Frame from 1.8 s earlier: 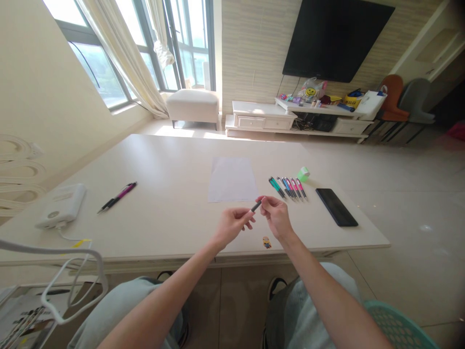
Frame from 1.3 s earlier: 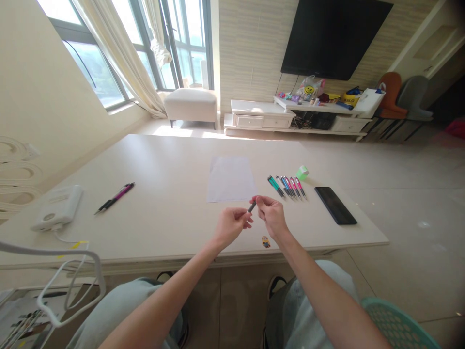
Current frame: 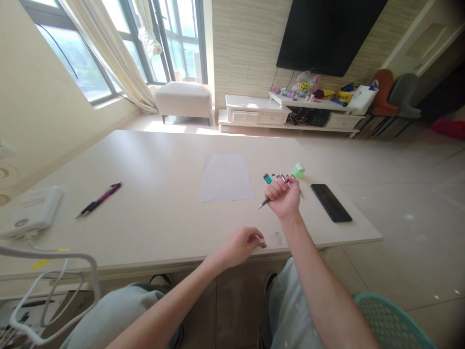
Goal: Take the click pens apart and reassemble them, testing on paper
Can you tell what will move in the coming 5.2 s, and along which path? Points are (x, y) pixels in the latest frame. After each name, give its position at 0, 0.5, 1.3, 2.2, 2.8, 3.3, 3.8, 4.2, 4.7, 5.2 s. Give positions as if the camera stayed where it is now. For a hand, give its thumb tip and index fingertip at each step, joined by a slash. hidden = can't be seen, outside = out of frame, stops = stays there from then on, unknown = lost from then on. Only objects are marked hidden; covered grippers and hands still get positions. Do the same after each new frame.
white click pen with black grip: (274, 196) (273, 196) (258, 188) (259, 191) (268, 186) (256, 200) (256, 185) (268, 184) stops
left hand: (260, 240)/(265, 243) (259, 241)/(265, 243) (251, 222)/(246, 205) unknown
right hand: (290, 174)/(287, 191) (290, 175)/(286, 191) (249, 183)/(247, 189) (252, 190)/(247, 195) (261, 184)/(269, 173) (249, 200)/(255, 181) (259, 198)/(258, 194) (271, 191)/(270, 190) (272, 193)/(273, 192) (274, 194)/(274, 193)

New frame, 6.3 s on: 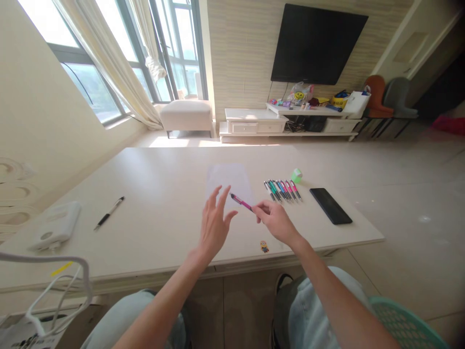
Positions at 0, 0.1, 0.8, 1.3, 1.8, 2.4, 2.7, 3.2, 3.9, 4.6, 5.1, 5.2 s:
magenta click pen (barrel): (244, 204) (245, 212) (238, 212) (229, 218) (226, 218) (226, 218) (226, 218) (225, 215) (224, 223) (232, 232) (239, 238) (236, 237)
black pen grip section with tip: (258, 213) (257, 213) (248, 208) (240, 215) (237, 215) (239, 214) (239, 214) (246, 205) (253, 210) (254, 219) stops
thin pen ink refill: hidden hidden hidden hidden hidden hidden hidden (236, 210) (232, 201) (235, 205) (244, 211) (239, 209)
left hand: (239, 211)/(236, 196) (242, 213)/(244, 206) (241, 216)/(240, 219) (230, 218)/(235, 223) (228, 218)/(232, 221) (228, 218)/(231, 220) (228, 218)/(231, 221) (229, 217)/(236, 215) (232, 209)/(234, 215) (238, 214)/(240, 221) (245, 220)/(247, 229) (242, 219)/(244, 227)
right hand: (252, 208)/(252, 214) (253, 209)/(254, 214) (254, 201)/(261, 217) (248, 210)/(249, 218) (244, 212)/(245, 214) (244, 212)/(245, 213) (245, 210)/(246, 213) (253, 203)/(255, 196) (257, 210)/(260, 210) (253, 212)/(251, 213) (257, 196)/(256, 197) (255, 202)/(255, 204)

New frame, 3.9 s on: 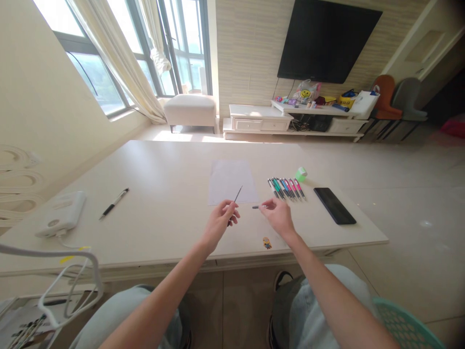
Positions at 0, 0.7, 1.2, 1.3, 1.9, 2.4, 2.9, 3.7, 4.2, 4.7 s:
magenta click pen (barrel): (230, 217) (237, 226) (244, 232) (240, 231) (233, 228) (241, 234) (230, 230) (239, 216) stops
thin pen ink refill: (238, 196) (240, 200) (249, 206) (244, 204) (236, 200) (249, 203) (249, 211) (249, 215) stops
left hand: (237, 204)/(238, 210) (243, 209)/(244, 216) (250, 215)/(251, 224) (246, 214)/(248, 222) (240, 210)/(241, 217) (248, 216)/(250, 224) (233, 210)/(233, 211) (240, 206)/(239, 204) (229, 224)/(228, 225) (220, 237)/(220, 240)
right hand: (261, 206)/(263, 206) (257, 208)/(255, 209) (262, 192)/(260, 193) (259, 198)/(259, 200) (252, 209)/(254, 213) (254, 201)/(251, 202) (250, 215)/(248, 216) (280, 199)/(278, 204) (284, 220)/(281, 219) (284, 224)/(280, 224)

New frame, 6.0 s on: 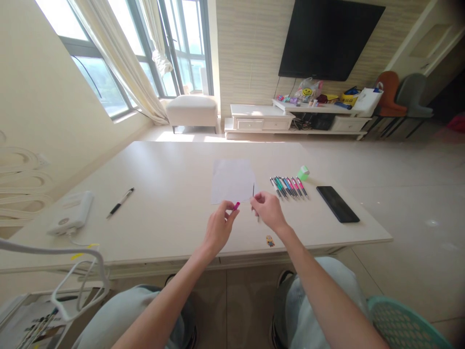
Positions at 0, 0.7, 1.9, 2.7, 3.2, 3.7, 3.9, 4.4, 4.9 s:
magenta click pen (barrel): (233, 209) (241, 212) (225, 205) (234, 212) (236, 213) (237, 215) (236, 214) (228, 211) (230, 214)
black pen grip section with tip: (258, 215) (258, 215) (258, 215) (258, 215) (258, 215) (258, 215) (258, 215) (250, 202) (254, 199)
thin pen ink refill: (254, 195) (252, 194) (225, 191) (245, 202) (247, 203) (247, 209) (245, 208) (236, 201) (241, 205)
left hand: (237, 211)/(236, 209) (244, 214)/(244, 213) (228, 205)/(233, 208) (241, 210)/(241, 219) (243, 211)/(241, 222) (242, 215)/(241, 219) (241, 214)/(242, 219) (233, 208)/(237, 211) (236, 212)/(238, 216)
right hand: (250, 199)/(252, 205) (250, 198)/(249, 200) (245, 212)/(246, 211) (265, 195)/(261, 195) (262, 199)/(257, 200) (255, 207)/(250, 208) (251, 208)/(247, 200) (253, 206)/(253, 207) (260, 197)/(259, 196)

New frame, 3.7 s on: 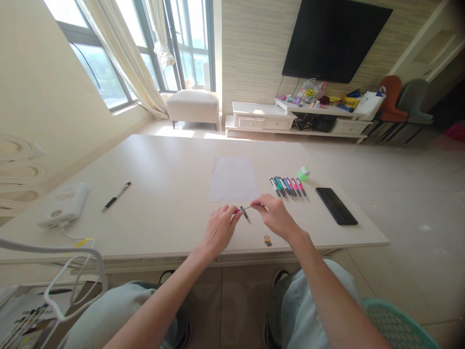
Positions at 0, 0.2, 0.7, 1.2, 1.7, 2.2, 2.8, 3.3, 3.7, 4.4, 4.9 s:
magenta click pen (barrel): (235, 213) (234, 212) (226, 209) (228, 212) (234, 213) stops
black pen grip section with tip: (246, 215) (246, 215) (249, 201) (254, 198) (243, 209) (241, 211) (243, 211) stops
thin pen ink refill: (246, 207) (244, 207) (236, 199) (241, 203) hidden hidden hidden hidden hidden hidden hidden
left hand: (241, 213)/(239, 217) (240, 212)/(241, 218) (232, 207)/(235, 210) (234, 210)/(236, 215) (240, 216)/(239, 218) (238, 217)/(238, 215) (240, 215)/(240, 218) stops
right hand: (254, 206)/(249, 207) (251, 207)/(247, 199) (251, 205)/(252, 206) (260, 196)/(259, 195) (248, 210)/(246, 209) (245, 208)/(248, 213) (247, 209)/(249, 213) (249, 204)/(250, 211) (252, 201)/(252, 205) stops

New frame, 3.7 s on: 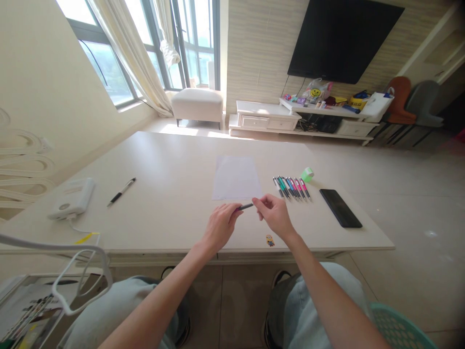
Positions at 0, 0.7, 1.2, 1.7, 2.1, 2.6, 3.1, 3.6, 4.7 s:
magenta click pen (barrel): (235, 210) (236, 210) (236, 212) (237, 211) (240, 211) (251, 200) (281, 195) (281, 197) (273, 188)
black pen grip section with tip: (246, 207) (247, 205) (247, 206) (248, 201) (249, 202) (236, 195) (267, 208) (265, 206) (260, 193)
left hand: (241, 212)/(244, 210) (243, 211)/(245, 212) (245, 212)/(246, 216) (248, 209)/(249, 218) (252, 208)/(253, 212) (243, 197)/(248, 197) (285, 267)/(284, 266) (283, 265)/(282, 266) (257, 217)/(255, 203)
right hand: (256, 200)/(255, 204) (254, 201)/(253, 201) (252, 201)/(253, 202) (256, 195)/(251, 194) (255, 192)/(251, 194) (250, 202)/(247, 196) (292, 180)/(286, 197) (294, 182)/(291, 197) (261, 190)/(257, 193)

